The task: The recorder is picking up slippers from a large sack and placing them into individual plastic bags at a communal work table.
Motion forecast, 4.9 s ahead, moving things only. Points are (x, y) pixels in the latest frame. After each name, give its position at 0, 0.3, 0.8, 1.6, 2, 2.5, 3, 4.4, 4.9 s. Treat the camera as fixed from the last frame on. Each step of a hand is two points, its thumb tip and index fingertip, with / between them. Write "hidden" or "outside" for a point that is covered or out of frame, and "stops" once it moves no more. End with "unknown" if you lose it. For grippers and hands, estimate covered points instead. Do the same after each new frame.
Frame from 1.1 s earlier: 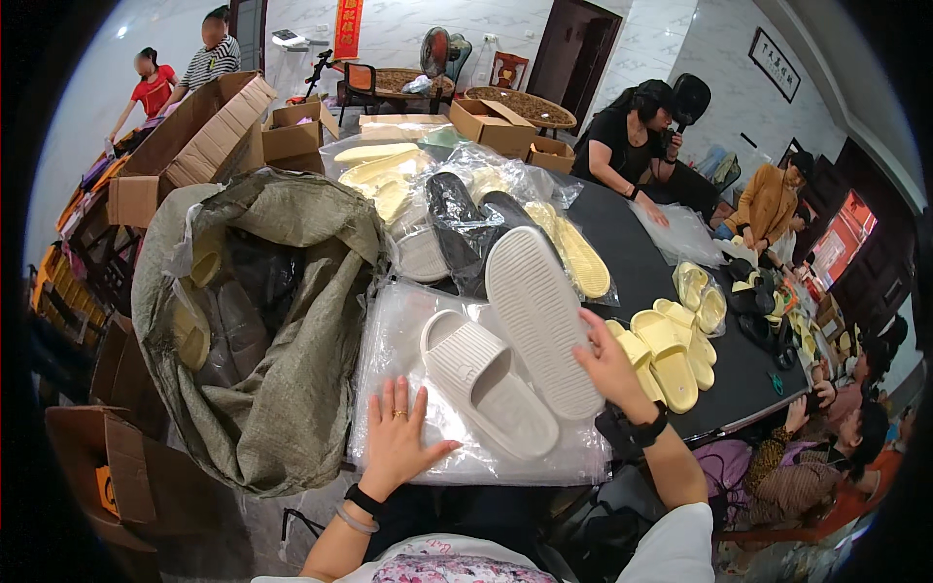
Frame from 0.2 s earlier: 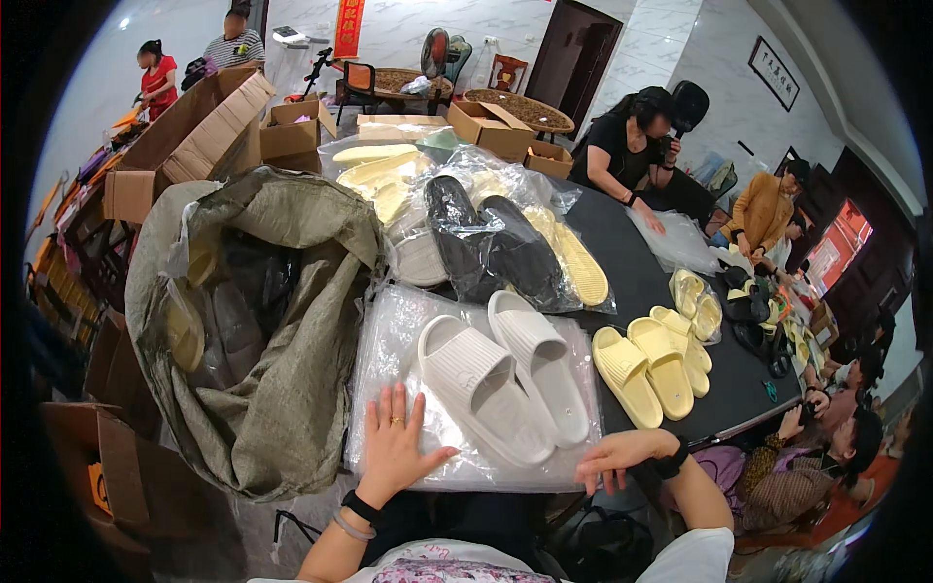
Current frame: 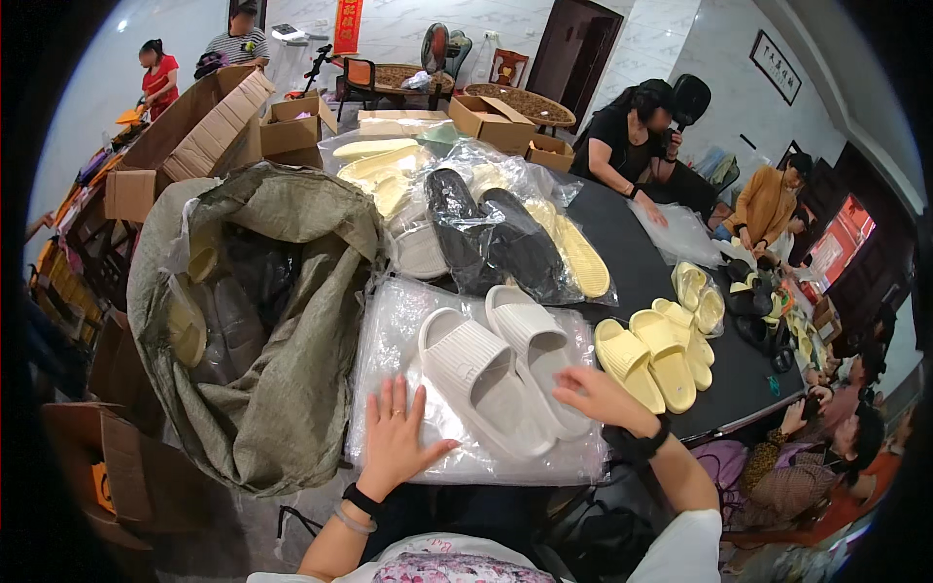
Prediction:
white slipper: (536, 357) (536, 343) (435, 378) (472, 365) (570, 370) (650, 345) (679, 323) stops
white slipper: (484, 382) (488, 377) (439, 444) (429, 435) (521, 419) (593, 361) (624, 334) (638, 330) (638, 330)
bagged pair of black slippers: (262, 274) (262, 274) (262, 274) (262, 274) (262, 274) (262, 274) (262, 274) (256, 279) (237, 291)
left hand: (455, 444)/(417, 390) (456, 443)/(419, 388) (419, 435)/(409, 403) (423, 441)/(412, 410) (425, 433)/(401, 390) (431, 460)/(399, 392) (431, 460)/(396, 393) (245, 295)/(242, 273) (226, 285)/(216, 276)
right hand: (555, 395)/(556, 388) (508, 361)/(527, 350) (448, 406)/(453, 394) (459, 401)/(465, 393) (551, 398)/(553, 391) (618, 348)/(624, 348) (639, 316)/(649, 311) (520, 338)/(502, 338) (509, 340)/(487, 340)

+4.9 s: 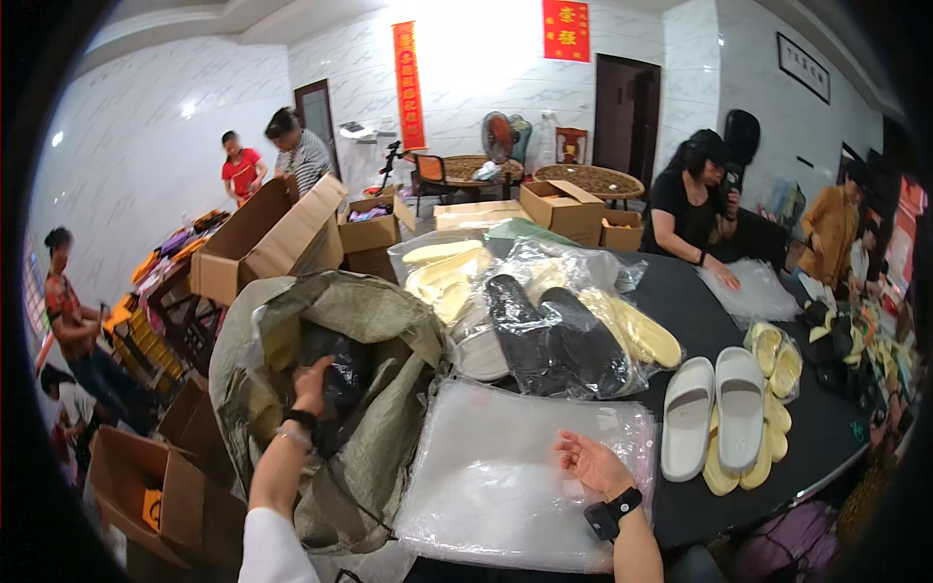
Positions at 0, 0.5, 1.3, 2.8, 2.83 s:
bagged pair of black slippers: (338, 376) (506, 330) (550, 359) stops
bagged pair of yellow slippers: (271, 394) (273, 396) (274, 399) (680, 330) (680, 330)
left hand: (330, 369)/(321, 361) (409, 311)/(427, 309) (306, 399)/(300, 390) (367, 381)/(369, 380) (339, 392)/(340, 392)
right hand: (583, 437)/(563, 436) (597, 440)/(577, 438) (591, 433)/(571, 432) (626, 437)/(607, 436) (615, 436)/(595, 434)

